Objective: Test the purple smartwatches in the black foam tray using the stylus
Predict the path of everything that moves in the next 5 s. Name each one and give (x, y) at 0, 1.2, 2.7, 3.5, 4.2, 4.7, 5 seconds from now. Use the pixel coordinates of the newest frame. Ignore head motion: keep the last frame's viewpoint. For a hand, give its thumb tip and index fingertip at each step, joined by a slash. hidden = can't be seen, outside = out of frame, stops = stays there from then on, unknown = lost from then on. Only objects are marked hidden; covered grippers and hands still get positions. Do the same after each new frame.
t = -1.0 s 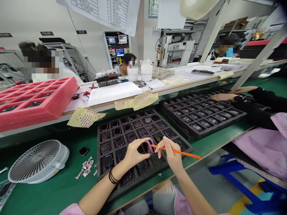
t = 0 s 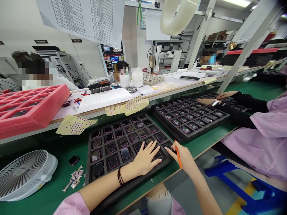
orange stylus: (178, 156) (156, 145) (164, 146) (164, 146) (172, 147) stops
purple smartwatch: (170, 149) (144, 142) (142, 141) (127, 130) (120, 132) (124, 141) (124, 142)
right hand: (166, 147)/(176, 151) (145, 138)/(152, 143) (153, 138)/(154, 144) (153, 139)/(155, 144) (163, 137)/(165, 144) stops

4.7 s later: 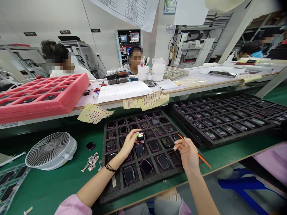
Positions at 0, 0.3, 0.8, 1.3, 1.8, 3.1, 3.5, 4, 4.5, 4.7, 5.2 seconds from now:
purple smartwatch: (140, 136) (140, 137) (145, 132) (148, 131) (147, 131) (147, 134) (148, 132) (147, 131) (148, 134) (148, 134) (150, 135)
left hand: (140, 131)/(141, 131) (144, 135)/(141, 132) (146, 130)/(146, 128) (149, 128)/(149, 126) (152, 132)/(148, 126) (150, 129)/(149, 130) (150, 130)/(149, 127) (152, 134)/(148, 126) (150, 130)/(149, 130) (151, 131)/(150, 130) (153, 137)/(153, 131)

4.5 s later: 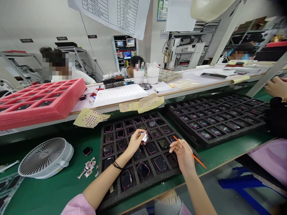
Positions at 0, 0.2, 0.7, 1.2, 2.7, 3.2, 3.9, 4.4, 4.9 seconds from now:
purple smartwatch: (144, 136) (144, 136) (146, 138) (147, 139) (149, 142) (149, 143) (148, 140) (149, 142) (149, 143)
left hand: (146, 132)/(146, 133) (147, 134)/(146, 132) (150, 139)/(149, 134) (149, 140)/(150, 135) (151, 141)/(152, 138) (151, 142)/(152, 138) (150, 141)/(151, 136) (151, 141)/(152, 138) (151, 142)/(152, 139)

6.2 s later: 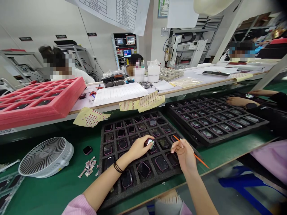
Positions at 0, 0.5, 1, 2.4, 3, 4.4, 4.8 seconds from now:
orange stylus: (191, 152) (191, 152) (191, 152) (191, 152) (191, 152) (180, 154) (176, 154)
left hand: (153, 143)/(154, 140) (153, 144)/(154, 141) (154, 144)/(155, 141) (151, 142)/(152, 134) (148, 134)/(150, 135) (156, 145)/(154, 133) (157, 148)/(156, 135)
right hand: (180, 140)/(182, 148) (180, 140)/(182, 148) (180, 140)/(182, 148) (181, 140)/(183, 149) (181, 140)/(183, 149) (170, 146)/(167, 149) (167, 145)/(162, 148)

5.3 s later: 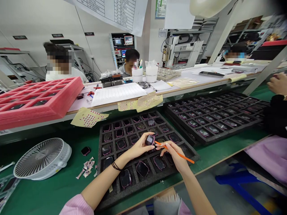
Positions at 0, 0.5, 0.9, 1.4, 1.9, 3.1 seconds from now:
orange stylus: (175, 152) (173, 149) (176, 146) (179, 148) (179, 149) (219, 171)
purple smartwatch: (150, 140) (149, 139) (151, 137) (150, 137) (149, 138) (167, 147)
left hand: (156, 147)/(155, 134) (154, 143)/(153, 132) (155, 141)/(151, 130) (154, 145)/(152, 132) (153, 145)/(151, 133) (169, 155)/(169, 142)
right hand: (166, 144)/(160, 147) (166, 141)/(160, 145) (171, 138)/(165, 142) (172, 139)/(167, 142) (171, 140)/(167, 143) (211, 155)/(205, 155)

